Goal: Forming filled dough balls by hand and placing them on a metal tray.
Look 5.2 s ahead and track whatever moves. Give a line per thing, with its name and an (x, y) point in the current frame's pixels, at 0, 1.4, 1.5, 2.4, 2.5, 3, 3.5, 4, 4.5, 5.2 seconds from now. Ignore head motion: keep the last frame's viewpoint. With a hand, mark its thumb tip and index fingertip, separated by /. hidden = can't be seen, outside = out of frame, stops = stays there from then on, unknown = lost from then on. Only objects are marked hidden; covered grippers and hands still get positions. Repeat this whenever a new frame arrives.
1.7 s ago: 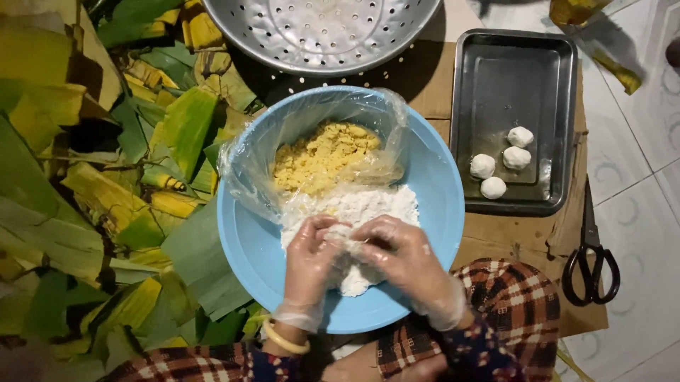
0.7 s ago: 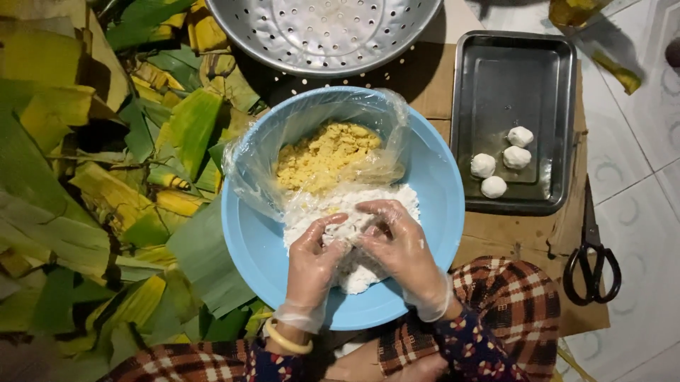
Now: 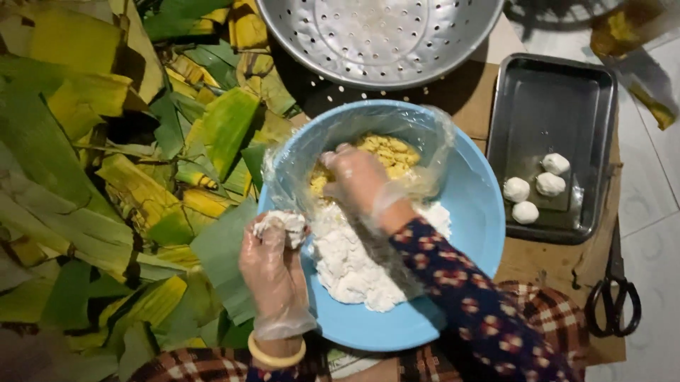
white dough ball: (280, 226) (320, 204) (322, 205) (335, 197) (343, 207) (350, 230) (352, 240) (355, 233) (359, 245) (391, 263)
pinch of yellow filling: hidden (326, 201) (327, 203) (338, 197) (345, 209) (352, 229) (351, 241) hidden hidden hidden
left hand: (279, 228)/(272, 215) (310, 207)/(314, 192) (309, 203)/(311, 189) (332, 196)/(331, 175) (338, 223)/(322, 178) (331, 218)/(348, 200) (332, 224)/(351, 216) (356, 229)/(363, 213) (351, 234)/(366, 232) (331, 233)/(326, 186)
right hand: (332, 189)/(329, 167) (322, 210)/(319, 194) (323, 223)/(318, 198) (327, 211)/(330, 179) (350, 215)/(348, 188) (356, 236)/(358, 216) (359, 243)/(356, 230) (365, 240)/(363, 229) (368, 249)/(358, 234) (408, 216)/(389, 253)

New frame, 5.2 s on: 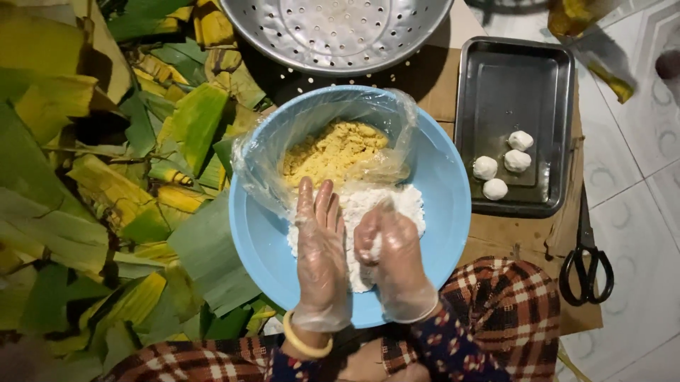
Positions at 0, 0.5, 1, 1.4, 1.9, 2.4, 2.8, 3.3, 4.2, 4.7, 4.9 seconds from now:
white dough ball: (371, 247) (356, 250) (383, 250) (407, 251) (365, 210) (374, 225) (358, 219) (340, 215) (365, 224) (387, 222) (413, 226)
left hand: (308, 218)/(305, 174) (364, 241)/(335, 191) (330, 246)/(336, 186) (401, 259)/(397, 212) (341, 221)/(349, 193) (347, 222)/(367, 209) (347, 228)/(342, 208) (322, 216)/(320, 207) (342, 228)/(349, 215) (379, 239)/(361, 198) (346, 227)/(332, 184)
right hand: (387, 200)/(370, 238) (357, 232)/(331, 212) (332, 229)/(330, 179) (428, 197)/(414, 147) (384, 224)/(381, 226) (378, 237)/(364, 214) (377, 235)/(374, 228) (358, 241)/(359, 244) (365, 232)/(375, 230) (390, 204)/(363, 180) (379, 228)/(340, 206)

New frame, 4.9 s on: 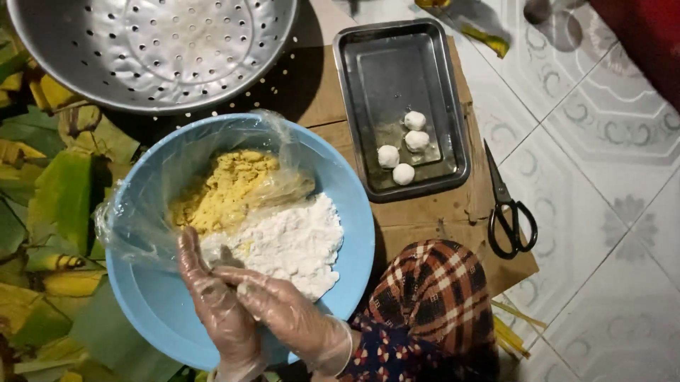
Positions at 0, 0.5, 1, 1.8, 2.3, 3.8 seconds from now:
white dough ball: (269, 273) (321, 273) (414, 101) (355, 157) stops
white dough piece: hidden hidden hidden hidden (281, 271) (265, 263)
left hand: (220, 286)/(202, 240) (266, 265)/(222, 225) (253, 274)/(233, 231) (192, 309)/(172, 282) (281, 287)/(266, 251) (261, 274)/(255, 250)
right hand: (246, 280)/(216, 262) (309, 248)/(261, 243) (398, 102)/(398, 101) (293, 268)/(285, 249) (286, 272)/(275, 243) (271, 272)/(271, 256)

